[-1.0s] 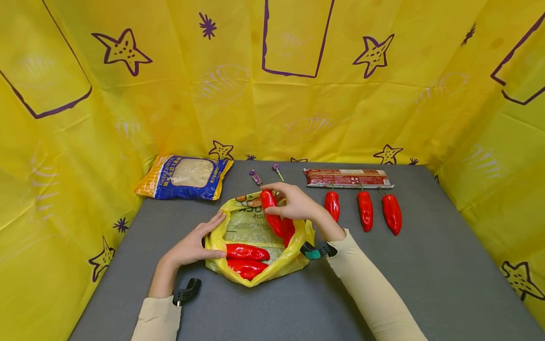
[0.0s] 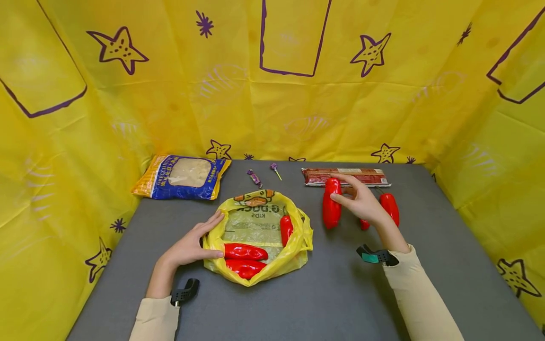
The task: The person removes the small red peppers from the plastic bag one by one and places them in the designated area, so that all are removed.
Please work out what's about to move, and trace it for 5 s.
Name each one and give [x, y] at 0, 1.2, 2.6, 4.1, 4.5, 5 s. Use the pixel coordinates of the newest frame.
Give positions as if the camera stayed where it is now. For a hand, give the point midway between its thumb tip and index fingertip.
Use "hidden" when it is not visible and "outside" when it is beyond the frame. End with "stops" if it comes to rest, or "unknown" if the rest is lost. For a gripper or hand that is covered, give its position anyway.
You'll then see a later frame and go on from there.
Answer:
small red pepper: [331, 201] [414, 209] [420, 210] stops
right hand: [330, 186] [413, 195] [412, 181] [238, 202] [225, 229] [223, 246]

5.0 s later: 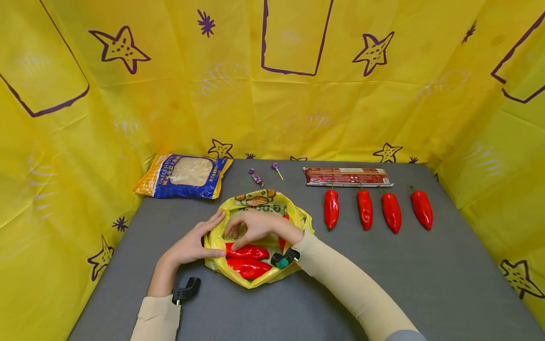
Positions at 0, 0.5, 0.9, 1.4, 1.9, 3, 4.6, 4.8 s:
small red pepper: [247, 252] [247, 252] [251, 247] [259, 238] [260, 229] [329, 218] [345, 235] [347, 231]
right hand: [224, 245] [221, 252] [223, 247] [232, 238] [238, 219] [322, 198] [343, 217] [344, 214]

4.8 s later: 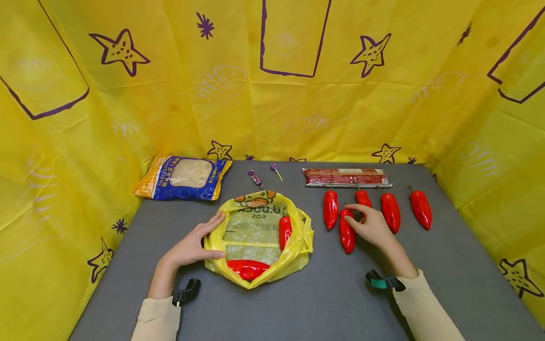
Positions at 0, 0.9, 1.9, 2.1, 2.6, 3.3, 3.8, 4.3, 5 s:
small red pepper: [248, 269] [248, 269] [248, 269] [248, 269] [248, 269] [248, 269] [249, 266] [255, 256] [264, 243]
right hand: [344, 214] [329, 195] [260, 195] [255, 203] [235, 241] [226, 267] [228, 269] [228, 264] [236, 247]

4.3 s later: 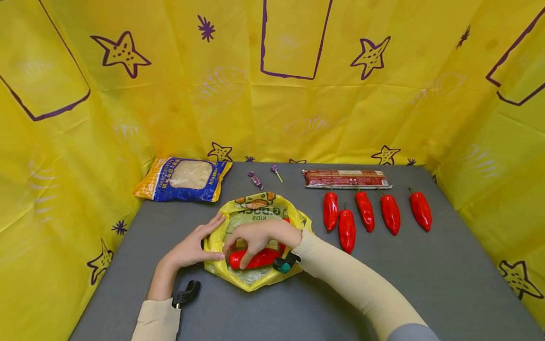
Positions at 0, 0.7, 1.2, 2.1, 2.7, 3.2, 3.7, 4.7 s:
small red pepper: [255, 258] [264, 244] [266, 228] [283, 222] [320, 220] [359, 227] [381, 239] [385, 251]
right hand: [228, 266] [236, 249] [242, 225] [269, 207] [313, 204] [353, 209] [378, 221] [377, 233]

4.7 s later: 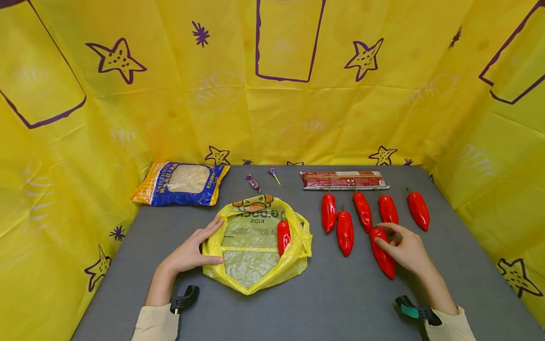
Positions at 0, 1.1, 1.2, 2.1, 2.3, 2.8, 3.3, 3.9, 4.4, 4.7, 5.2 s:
right hand: [375, 234] [379, 219] [372, 213] [303, 187] [293, 183] [266, 182] [247, 201] [260, 216] [272, 223] [269, 230] [259, 232]

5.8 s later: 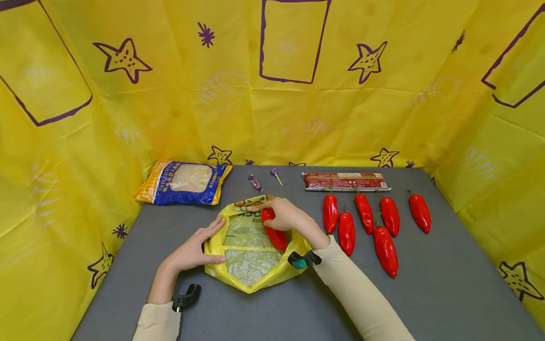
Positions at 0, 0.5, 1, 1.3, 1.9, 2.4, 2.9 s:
small red pepper: [274, 230] [272, 224] [293, 216] [307, 217] [349, 226] [387, 232] hidden
right hand: [258, 217] [260, 207] [282, 198] [297, 200] [343, 204] [384, 213] unknown

